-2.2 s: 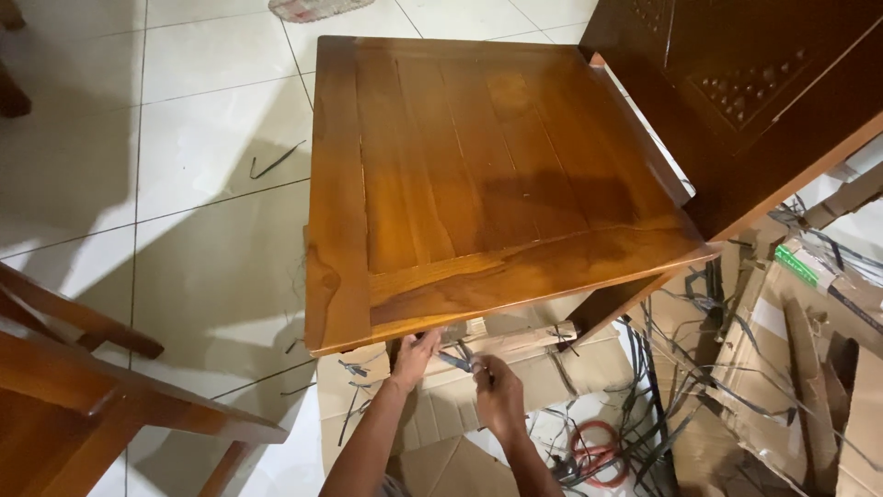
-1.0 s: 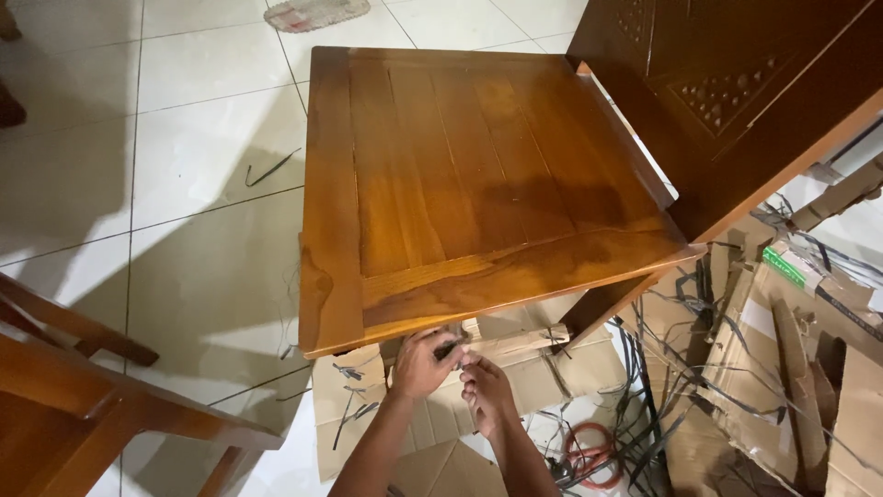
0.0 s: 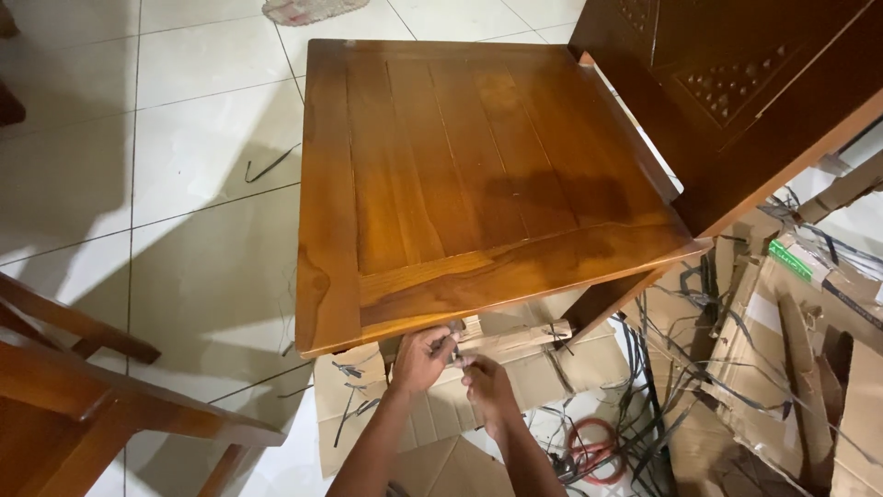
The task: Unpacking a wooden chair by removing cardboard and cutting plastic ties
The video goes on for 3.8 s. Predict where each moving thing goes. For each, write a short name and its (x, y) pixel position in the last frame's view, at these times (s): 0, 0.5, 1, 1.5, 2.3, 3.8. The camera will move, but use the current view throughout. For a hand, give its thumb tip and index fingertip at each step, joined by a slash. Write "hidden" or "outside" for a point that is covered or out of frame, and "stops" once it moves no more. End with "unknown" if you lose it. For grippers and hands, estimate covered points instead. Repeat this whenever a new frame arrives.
left hand: (454, 338)/(452, 338) (448, 329)/(447, 329) (449, 327)/(451, 338) (447, 326)/(441, 357) (456, 352)/(454, 344) (446, 355)/(448, 351)
right hand: (467, 367)/(455, 367) (474, 398)/(462, 396) (472, 375)/(463, 371) (457, 365)/(452, 378) (463, 372)/(463, 391) (460, 360)/(462, 348)

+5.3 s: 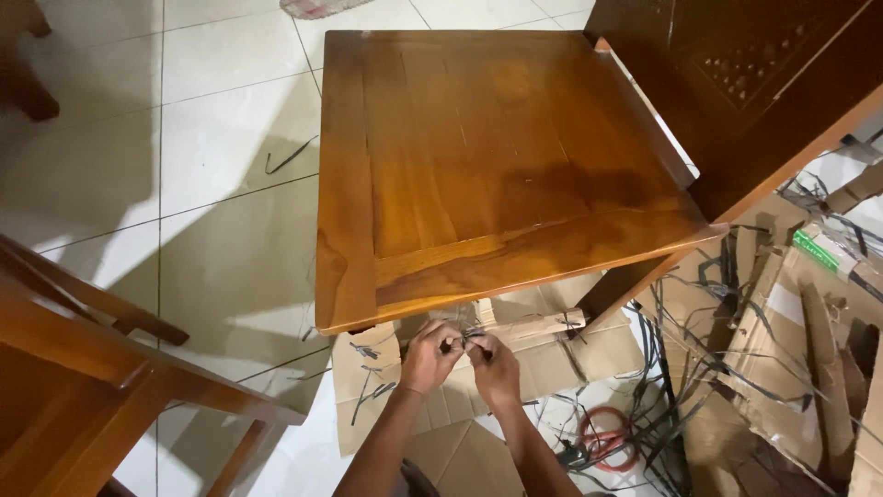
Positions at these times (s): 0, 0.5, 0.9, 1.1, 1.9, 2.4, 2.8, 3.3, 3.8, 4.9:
red-handled scissors: (595, 445) (595, 445) (595, 445) (595, 445) (595, 445) (595, 445) (595, 445) (602, 450) (633, 423) (564, 462)
black plastic tie strip: (468, 341) (469, 341) (473, 348) (473, 352) (483, 371) (472, 379) (473, 388) (481, 385) (500, 408) (500, 412)
left hand: (456, 342)/(457, 340) (457, 339)/(456, 337) (457, 342)/(457, 334) (455, 337)/(455, 334) (463, 345)/(462, 338) (472, 402)/(482, 398) (472, 411)/(484, 407) (486, 421)/(485, 412) (508, 438)/(500, 419) (546, 456)/(551, 447)
right hand: (471, 348)/(469, 347) (480, 370)/(478, 365) (485, 377)/(484, 372) (482, 374)/(476, 371) (482, 403)/(482, 415) (490, 464)/(491, 471) (595, 432)/(590, 425) (614, 438)/(600, 426) (632, 435)/(634, 404) (556, 474)/(561, 450)

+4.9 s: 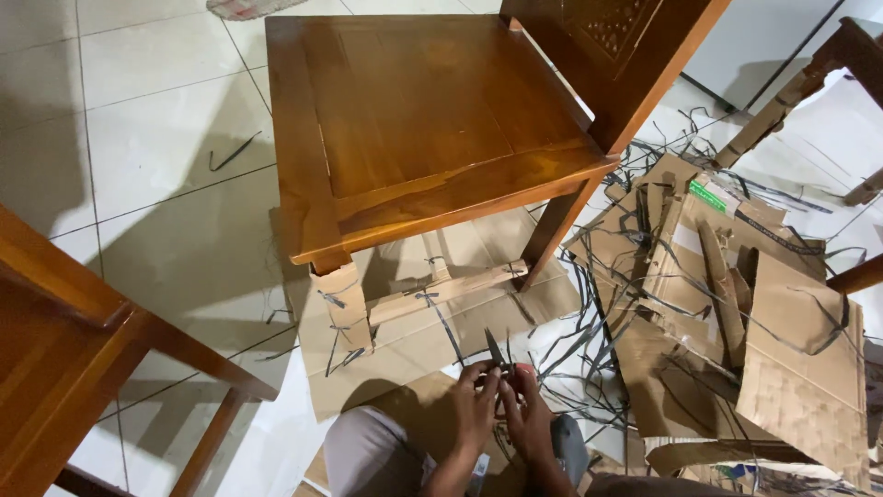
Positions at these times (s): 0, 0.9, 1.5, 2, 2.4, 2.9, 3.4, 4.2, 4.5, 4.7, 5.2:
red-handled scissors: (508, 370) (469, 383) (477, 372) (462, 367) (445, 349) (445, 344) (466, 374) (537, 375) stops
black plastic tie strip: (454, 345) (451, 338) (442, 342) (422, 384) (410, 381) (412, 383) (411, 371) (457, 399) (455, 381) (451, 374) (484, 303)
left hand: (495, 375)/(499, 368) (465, 381)/(460, 385) (430, 329)/(428, 327) (407, 325)/(415, 332) (406, 327)/(410, 324) (406, 329)/(410, 324) (411, 357)/(418, 357) (449, 398)/(445, 387) (383, 424)/(380, 418) (355, 450)/(354, 444) (431, 352)/(433, 336)
right hand: (504, 388)/(509, 371) (521, 374)/(535, 355) (469, 391)/(473, 360) (461, 375)/(453, 359) (443, 352)/(429, 346) (437, 345)/(426, 344) (467, 392)/(463, 370) (466, 413)/(453, 399) (471, 395)/(464, 409) (467, 382)/(461, 396) (510, 312)/(496, 311)

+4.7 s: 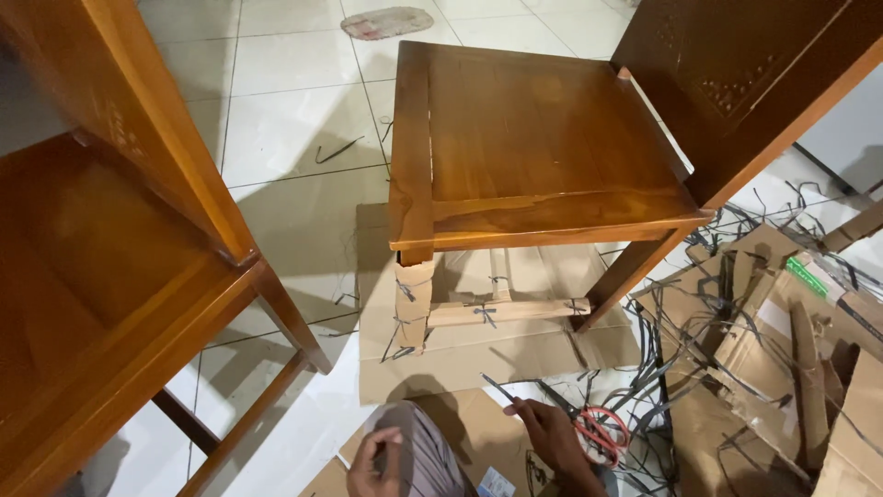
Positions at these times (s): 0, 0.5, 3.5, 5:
glossy wooden chair with cardboard-wrapped legs: (544, 152) (544, 152) (556, 89) (570, 116)
black plastic tie strip: (502, 392) (545, 331) (483, 154) (612, 140)
left hand: (400, 441)/(400, 435) (488, 365)/(492, 351) (383, 363)/(367, 349) (496, 225)/(457, 219)
right hand: (517, 403)/(508, 416) (571, 345)/(555, 341) (505, 215)/(492, 164) (624, 155)/(609, 154)

